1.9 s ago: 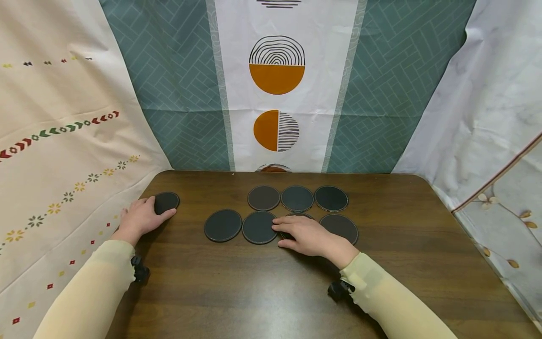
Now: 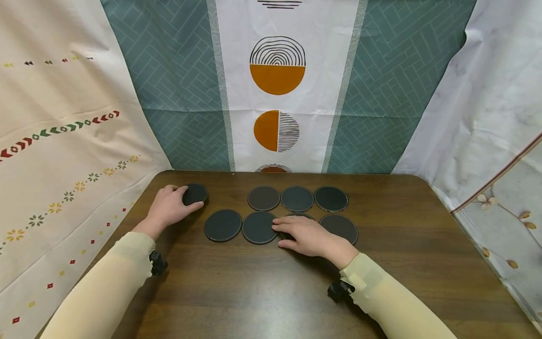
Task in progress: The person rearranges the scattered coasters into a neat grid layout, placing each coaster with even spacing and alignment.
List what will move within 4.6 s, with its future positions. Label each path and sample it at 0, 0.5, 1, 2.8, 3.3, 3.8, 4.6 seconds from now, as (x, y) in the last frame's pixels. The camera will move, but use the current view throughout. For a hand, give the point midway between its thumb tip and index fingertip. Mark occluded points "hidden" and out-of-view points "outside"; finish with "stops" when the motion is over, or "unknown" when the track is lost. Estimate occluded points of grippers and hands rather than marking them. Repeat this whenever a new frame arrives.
round black coaster: (194, 195) (207, 194) (221, 194) (234, 195) stops
left hand: (191, 195) (204, 195) (218, 195) (232, 196) stops

